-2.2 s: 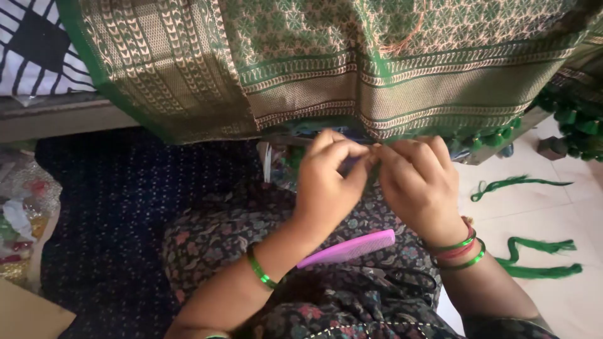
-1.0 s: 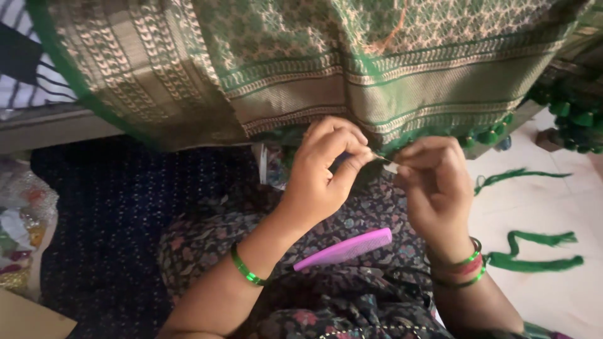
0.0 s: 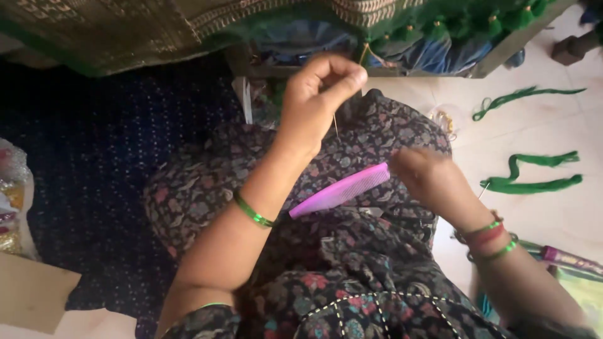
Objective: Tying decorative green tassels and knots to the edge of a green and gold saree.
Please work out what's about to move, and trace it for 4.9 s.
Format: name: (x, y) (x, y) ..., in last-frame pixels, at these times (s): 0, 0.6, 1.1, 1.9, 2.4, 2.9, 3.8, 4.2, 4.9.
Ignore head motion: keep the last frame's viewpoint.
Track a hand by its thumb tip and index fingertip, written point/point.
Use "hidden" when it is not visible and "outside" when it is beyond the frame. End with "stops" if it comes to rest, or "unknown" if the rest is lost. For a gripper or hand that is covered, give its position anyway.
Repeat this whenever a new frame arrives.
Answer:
black-handled metal scissors: hidden (422, 213) (460, 146) (462, 111) (479, 113) (436, 123) (494, 83) (488, 67) (437, 39)
green thread skein with needle: (351, 108) (335, 87) (320, 68) (320, 68) (320, 68) (315, 68) (306, 68) (335, 74) (335, 86)
thin gold thread piece: (351, 89) (367, 28) (363, 25) hidden hidden hidden hidden hidden hidden
left hand: (360, 78)/(359, 76) (360, 41)/(357, 48) (359, 44)/(351, 49) (277, 31)/(268, 25) (319, 168)/(341, 147) (292, 102)/(317, 101) (332, 11)/(324, 20) (338, 31)/(350, 30) (343, 36)/(351, 38)
right hand: (397, 170)/(396, 165) (451, 232)/(437, 219) (463, 188)/(466, 181) (456, 163)/(465, 151) (496, 188)/(489, 142) (448, 185)/(464, 155) (541, 146)/(528, 130) (498, 134)/(532, 99) (458, 100)/(498, 64)

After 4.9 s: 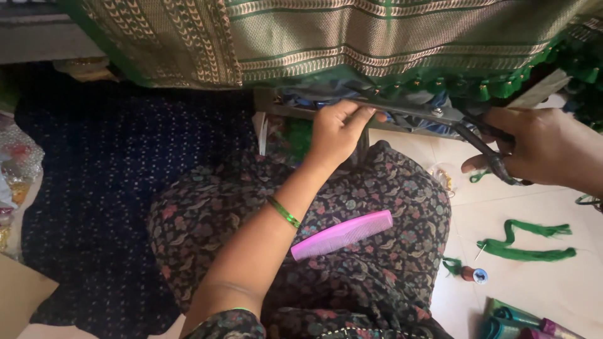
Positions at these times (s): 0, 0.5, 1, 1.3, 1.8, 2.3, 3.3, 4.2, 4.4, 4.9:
black-handled metal scissors: (454, 120) (411, 203) (378, 246) stops
green thread skein with needle: (361, 146) (313, 181) (294, 214) (284, 214) (319, 152) (324, 149) (404, 166) (381, 148) (378, 151) (372, 154)
left hand: (372, 108)/(378, 110) (313, 173)/(319, 179) (284, 256)/(291, 258) (255, 244)/(265, 244) (289, 170)/(288, 166) (320, 166)/(326, 148) (312, 188)/(306, 186) (365, 100)/(376, 110) (360, 103)/(372, 114) (363, 116)/(369, 114)
right hand: (469, 170)/(503, 144) (455, 231)/(441, 214) (342, 183)/(332, 178) (312, 186)/(305, 184) (368, 122)/(364, 108) (336, 143)/(340, 136) (525, 123)/(485, 125) (402, 143)/(400, 142) (395, 151)/(390, 146) (394, 150)/(393, 147)

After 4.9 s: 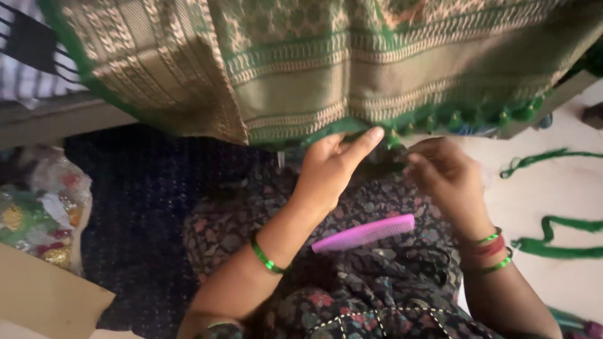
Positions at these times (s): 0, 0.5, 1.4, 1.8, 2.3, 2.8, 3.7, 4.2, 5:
black-handled metal scissors: (398, 257) (398, 257) (462, 229) (493, 183) (472, 190) (401, 265) (395, 262) stops
green thread skein with needle: (388, 165) (404, 185) (404, 185) (404, 185) (404, 185) (404, 185) (401, 176) (410, 184) (375, 166)
green and gold saree: (344, 61) (355, 77) (334, 65) (340, 68) (337, 64) (348, 51) stops
left hand: (374, 134)/(381, 130) (390, 121)/(391, 128) (383, 127)/(387, 134) (386, 134)/(383, 139) (382, 133)/(379, 139) (369, 113)/(375, 120) (387, 184)/(386, 170) (370, 202)/(366, 191) (371, 147)/(377, 146)
right hand: (410, 161)/(410, 157) (475, 236)/(473, 233) (499, 272)/(495, 264) (533, 240)/(542, 211) (514, 238)/(522, 219) (446, 266)/(434, 250) (451, 200)/(447, 195) (561, 151)/(532, 150) (393, 150)/(387, 152)

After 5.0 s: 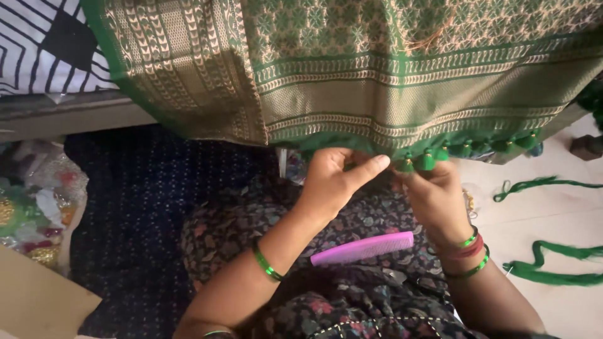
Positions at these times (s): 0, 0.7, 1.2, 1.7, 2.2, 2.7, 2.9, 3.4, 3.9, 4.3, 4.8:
green thread skein with needle: (382, 181) (369, 191) (368, 185) (365, 177) (374, 172) (381, 171) (365, 185) (472, 94) (451, 175) (379, 163) (366, 169)
green and gold saree: (367, 71) (364, 73) (367, 71) (359, 61) (365, 62) (362, 62) (364, 60) (367, 59) (373, 63) (364, 61) (364, 64)
left hand: (382, 162)/(387, 161) (381, 164)/(392, 174) (388, 163)/(395, 161) (383, 147)/(395, 158) (393, 146)/(407, 158) (385, 146)/(400, 155) (385, 134)/(400, 140) (383, 129)/(393, 141) (374, 160)/(382, 151) (379, 154)/(393, 158) (361, 155)/(360, 144)
right hand: (400, 166)/(394, 168) (393, 166)/(395, 157) (413, 160)/(416, 150) (411, 142)/(422, 142) (439, 136)/(451, 136) (440, 113)/(435, 123) (432, 117)/(437, 117) unknown

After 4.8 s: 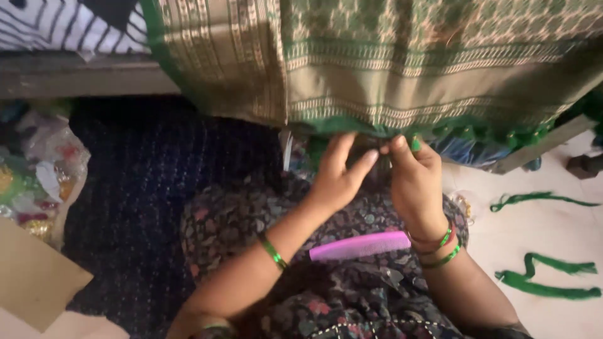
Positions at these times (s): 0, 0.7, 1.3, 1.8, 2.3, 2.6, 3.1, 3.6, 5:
pink plastic comb: (361, 246) (362, 255) (465, 194) (454, 165) (441, 202) (362, 244) stops
green thread skein with needle: (379, 162) (384, 156) (380, 163) (379, 148) (371, 163) (379, 167) (383, 157) (396, 168) (384, 162)
green and gold saree: (382, 58) (378, 82) (375, 68) (378, 64) (370, 62) (376, 53) stops
left hand: (371, 150)/(371, 139) (399, 134)/(404, 144) (391, 133)/(394, 141) (392, 135)/(393, 144) (389, 133)/(393, 143) (385, 155)/(390, 158) (382, 164)/(373, 144) (393, 150)/(398, 156) (382, 143)/(392, 148)
right hand: (397, 139)/(389, 142) (365, 256)/(355, 245) (442, 194)/(421, 184) (449, 163)/(436, 149) (426, 208)/(415, 201) (367, 267)/(360, 240) (404, 140)/(390, 149) (408, 173)/(404, 176) (524, 191)/(511, 179)

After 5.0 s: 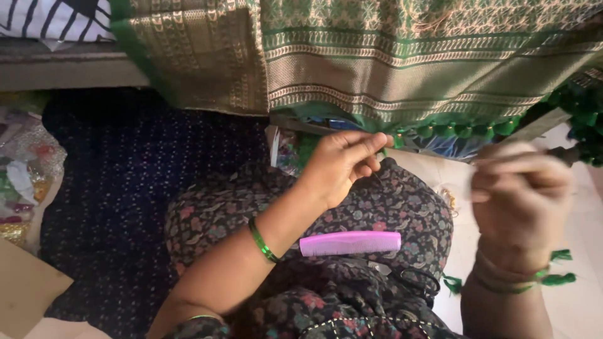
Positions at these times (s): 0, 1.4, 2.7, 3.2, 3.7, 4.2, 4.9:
green thread skein with needle: (379, 158) (369, 172) (360, 167) (361, 168) (357, 172) (352, 176) (356, 163)
green and gold saree: (367, 55) (366, 63) (360, 53) (343, 67) (310, 56) (352, 52) (339, 49)
thin gold thread piece: hidden (411, 158) (387, 141) (385, 152) (385, 152) (385, 152) (357, 125)
left hand: (378, 140)/(387, 144) (396, 147)/(389, 152) (377, 141)/(380, 141) (377, 143)/(377, 141) (365, 148)/(365, 144) (372, 154)/(373, 149) (356, 144)/(359, 137)
right hand: (519, 188)/(506, 177) (439, 187)/(430, 159) (395, 133)/(395, 129) (419, 172)/(397, 167) (381, 116)/(368, 110) (412, 156)/(404, 150) (366, 123)/(352, 119)

